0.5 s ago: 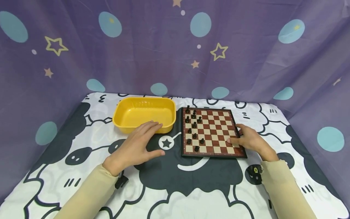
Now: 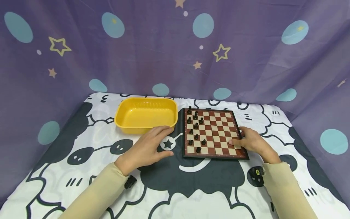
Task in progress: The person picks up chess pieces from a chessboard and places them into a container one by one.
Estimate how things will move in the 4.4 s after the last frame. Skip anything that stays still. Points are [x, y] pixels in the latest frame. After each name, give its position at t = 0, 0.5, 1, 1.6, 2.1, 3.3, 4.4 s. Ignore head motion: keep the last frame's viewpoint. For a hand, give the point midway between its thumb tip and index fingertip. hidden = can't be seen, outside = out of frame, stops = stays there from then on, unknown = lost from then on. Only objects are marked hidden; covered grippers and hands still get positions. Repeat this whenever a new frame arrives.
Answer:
left hand: [169, 141] [177, 144] [184, 147] [191, 149] [196, 150] [197, 151] [194, 149]

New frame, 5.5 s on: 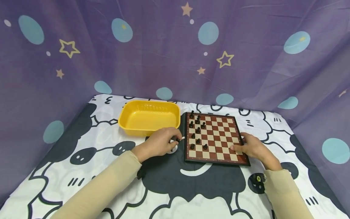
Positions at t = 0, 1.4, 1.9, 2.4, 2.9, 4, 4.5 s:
small black chess piece: [178, 140] [169, 115] [170, 114] [169, 115] [168, 117] stops
left hand: [176, 141] [167, 117] [168, 115] [166, 116] stops

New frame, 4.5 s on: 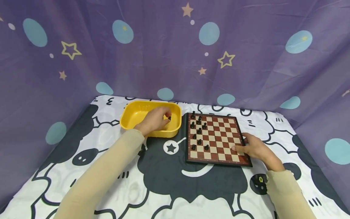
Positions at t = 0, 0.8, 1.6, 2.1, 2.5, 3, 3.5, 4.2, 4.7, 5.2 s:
left hand: [166, 119] [174, 125] [184, 135] [187, 141] [189, 142] [192, 144] [193, 147] stops

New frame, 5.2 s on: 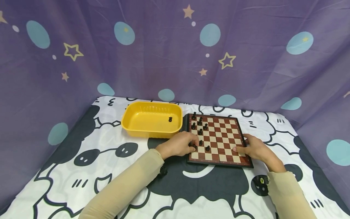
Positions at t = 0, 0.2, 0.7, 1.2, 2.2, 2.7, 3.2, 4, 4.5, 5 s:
small black chess piece: [195, 147] [194, 146] [192, 143] [187, 141] [169, 127] [163, 120] stops
left hand: [193, 148] [192, 148] [191, 145] [185, 142] [167, 129] [161, 122] stops

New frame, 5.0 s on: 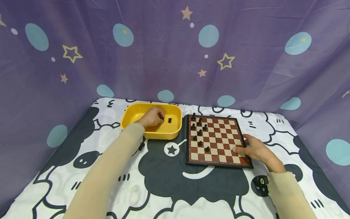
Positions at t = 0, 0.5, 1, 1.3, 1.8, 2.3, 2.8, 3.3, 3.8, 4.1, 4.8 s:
left hand: [160, 120] [159, 120] [154, 119] [153, 120] [158, 123] [170, 127] [180, 131] [188, 137] [196, 142] [199, 142] [198, 144]

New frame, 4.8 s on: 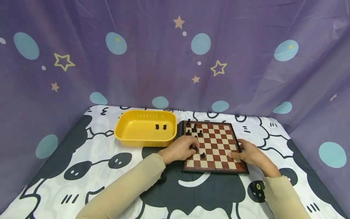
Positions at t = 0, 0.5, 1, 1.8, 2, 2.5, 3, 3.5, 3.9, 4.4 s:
small black chess piece: [196, 150] [196, 150] [196, 150] [196, 148] [196, 147] [194, 146] [191, 144] [183, 141] [172, 136] [157, 129]
left hand: [194, 149] [193, 150] [194, 150] [194, 149] [194, 148] [193, 147] [189, 144] [180, 142] [169, 136] [155, 129]

